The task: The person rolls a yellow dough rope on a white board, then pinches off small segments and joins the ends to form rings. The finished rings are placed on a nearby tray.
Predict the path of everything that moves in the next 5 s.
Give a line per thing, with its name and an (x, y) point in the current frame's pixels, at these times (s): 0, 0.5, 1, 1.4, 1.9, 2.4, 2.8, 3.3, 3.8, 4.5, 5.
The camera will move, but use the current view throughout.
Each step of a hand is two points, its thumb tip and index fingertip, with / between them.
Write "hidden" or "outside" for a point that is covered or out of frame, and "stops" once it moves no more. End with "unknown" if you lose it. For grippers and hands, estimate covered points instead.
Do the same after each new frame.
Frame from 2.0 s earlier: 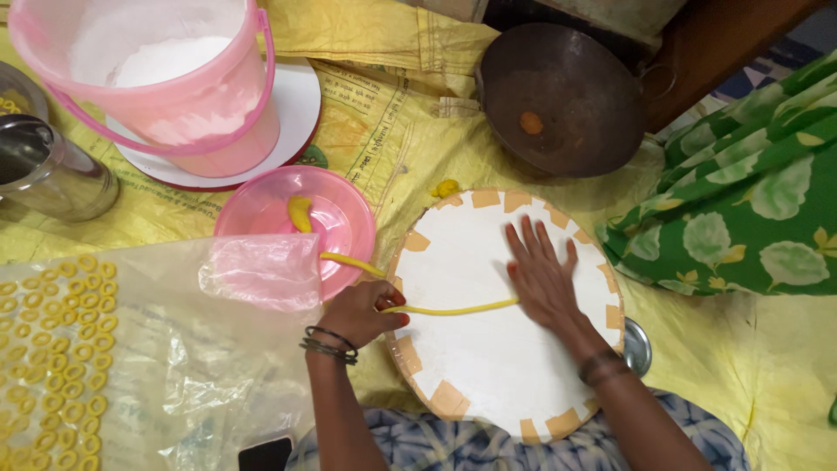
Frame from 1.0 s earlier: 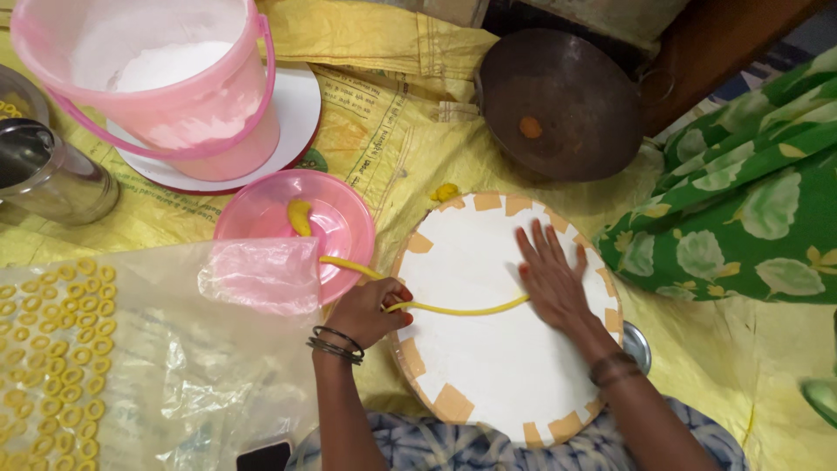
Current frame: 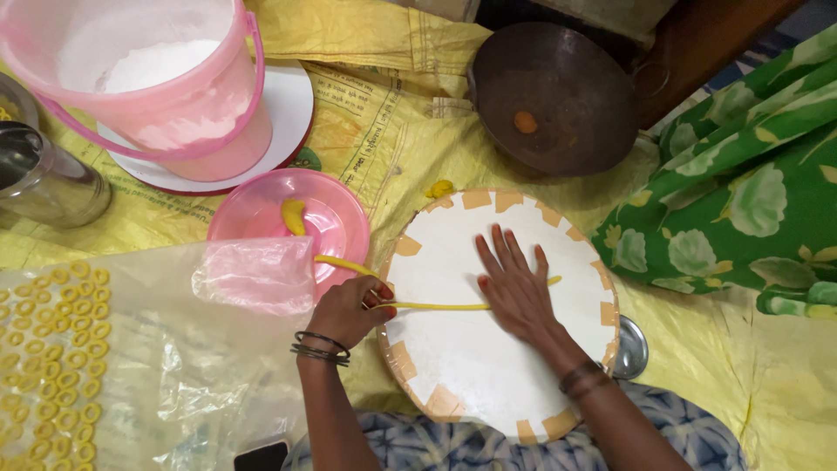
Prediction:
long thin yellow dough rope: (455, 307) (449, 299) (455, 313) (454, 299) (452, 330) (454, 319) (458, 313) (450, 317) (428, 269) (431, 263) (415, 254)
left hand: (394, 314)/(385, 299) (395, 314)/(385, 299) (398, 326)/(389, 307) (390, 300)/(388, 294) (403, 318)/(394, 301) (396, 308)/(374, 290) (404, 357)/(369, 295) (382, 328)/(366, 337) (332, 243)/(347, 246) (337, 231)/(355, 227) (338, 228)/(356, 224)
right hand: (480, 278)/(480, 240) (469, 227)/(475, 191) (486, 285)/(489, 246) (465, 210)/(472, 174) (462, 308)/(462, 265) (475, 217)/(477, 190) (551, 284)/(537, 260) (535, 289)/(532, 277) (478, 254)/(481, 220) (486, 236)/(488, 208) (459, 226)/(468, 193)

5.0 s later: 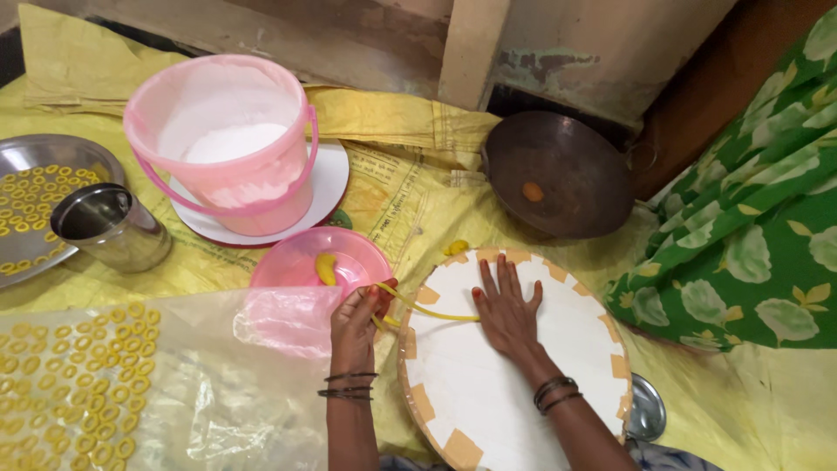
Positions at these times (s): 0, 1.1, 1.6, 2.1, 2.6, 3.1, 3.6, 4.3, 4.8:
long thin yellow dough rope: (438, 315) (439, 315) (442, 323) (443, 326) (445, 332) (442, 330) (447, 330) (449, 322) (461, 357)
left hand: (373, 289)/(387, 286) (384, 288)/(396, 285) (384, 294)/(397, 294) (393, 299)/(405, 305) (392, 302)/(402, 312) (399, 304)/(409, 300) (402, 308)/(409, 302) (409, 315)/(415, 314) (428, 336)/(431, 335)
right hand: (478, 290)/(485, 261) (480, 291)/(487, 262) (478, 308)/(484, 275) (477, 291)/(482, 260) (478, 320)/(479, 283) (475, 298)/(478, 267) (478, 319)/(479, 285) (477, 266)/(481, 239) (497, 366)/(502, 325)

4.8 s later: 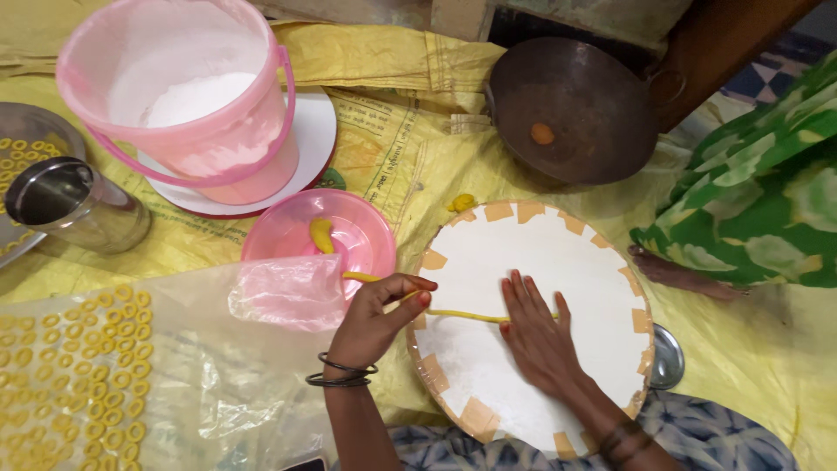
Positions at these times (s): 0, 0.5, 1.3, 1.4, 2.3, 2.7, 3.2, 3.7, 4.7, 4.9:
long thin yellow dough rope: (464, 315) (457, 283) (459, 310) (460, 294) (462, 290) (459, 318) (459, 300) (466, 324) (473, 324) (472, 315)
left hand: (427, 298)/(431, 295) (422, 282)/(425, 282) (427, 295)/(427, 295) (428, 293)/(427, 294) (428, 292)/(424, 294) (427, 298)/(421, 298) (423, 292)/(417, 294) (428, 300)/(424, 300) stops
right hand: (502, 320)/(507, 278) (493, 212)/(498, 184) (463, 273)/(465, 234) (461, 242)/(464, 207) (464, 231)/(467, 198) (452, 290)/(450, 249) (452, 246)/(454, 212) (482, 317)/(481, 276) (439, 316)/(438, 274) (437, 295)/(439, 255)

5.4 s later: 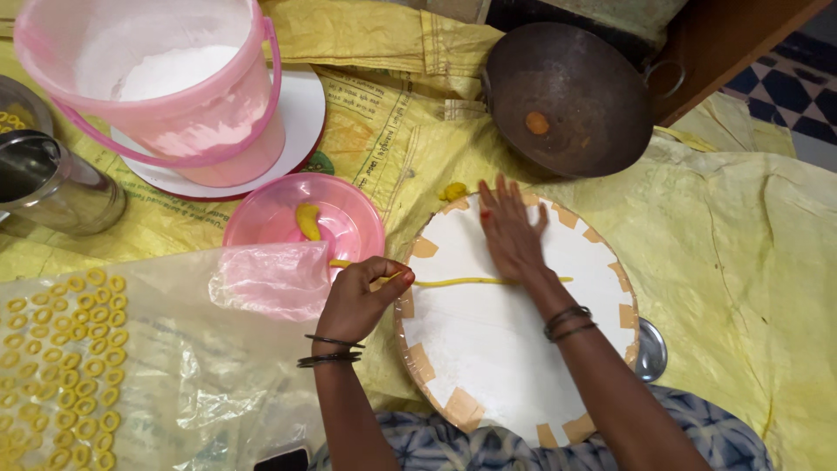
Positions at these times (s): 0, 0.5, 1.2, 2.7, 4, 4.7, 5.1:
long thin yellow dough rope: (464, 280) (464, 295) (469, 288) (565, 269) (548, 275) (544, 274) (550, 273)
left hand: (408, 279)/(403, 276) (410, 280)/(403, 279) (408, 272)/(403, 278) (461, 277)/(465, 281) (451, 257)/(458, 250) (460, 252)/(465, 250) (460, 259)/(462, 247)
right hand: (480, 212)/(484, 181) (494, 273)/(494, 237) (527, 290)/(526, 281) (497, 261)/(487, 245) (466, 259)/(457, 253) (461, 265)/(453, 274) (470, 267)/(458, 275)

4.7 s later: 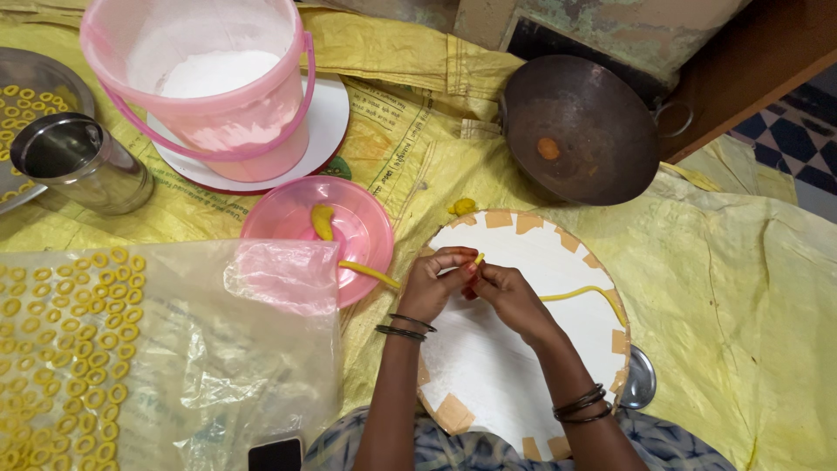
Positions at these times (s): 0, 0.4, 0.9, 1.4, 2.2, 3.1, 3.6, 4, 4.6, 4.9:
small yellow dough ring: (477, 262) (477, 265) (475, 273) (471, 273) (436, 247) (426, 240) (426, 237) (436, 240) (441, 248) (439, 249)
left hand: (472, 267)/(478, 266) (472, 273)/(475, 262) (466, 281)/(470, 272) (462, 277)/(464, 272) (431, 251)/(430, 253) (424, 246)/(425, 243) (418, 241)/(426, 236) (422, 239)/(431, 238) (429, 242)/(441, 246) (428, 244)/(441, 241)
right hand: (472, 280)/(463, 287) (481, 282)/(468, 288) (476, 287)/(471, 299) (480, 283)/(476, 293) (471, 272)/(471, 265) (470, 270)/(469, 263) (467, 271)/(468, 262) (455, 272)/(468, 238) (436, 267)/(439, 231) (430, 264)/(432, 231)

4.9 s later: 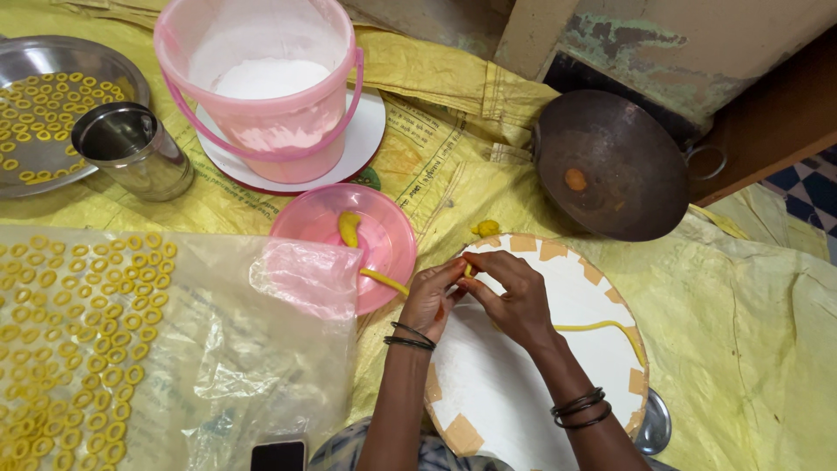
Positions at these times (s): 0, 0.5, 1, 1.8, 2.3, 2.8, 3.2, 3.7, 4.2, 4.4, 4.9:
small yellow dough ring: (468, 270) (462, 268) (456, 265) (445, 280) (412, 304) (381, 328) (245, 397) (443, 310) hidden hidden hidden
left hand: (456, 263)/(469, 262) (447, 263)/(461, 258) (441, 263)/(457, 254) (447, 287)/(449, 277) (458, 281)/(454, 271) (377, 327)/(372, 318) (246, 400)/(237, 394) (439, 312)/(441, 302) (465, 296)/(474, 285) (481, 294)/(494, 280) (481, 302)/(481, 299)
right hand: (460, 283)/(465, 251) (486, 295)/(494, 278) (491, 298)/(494, 279) (472, 266)/(449, 262) (460, 290)/(453, 277) (391, 323)/(387, 309) (345, 372)/(339, 357) (537, 353)/(535, 342) (585, 360)/(581, 351) (588, 355)/(585, 346) (593, 355)/(588, 345)

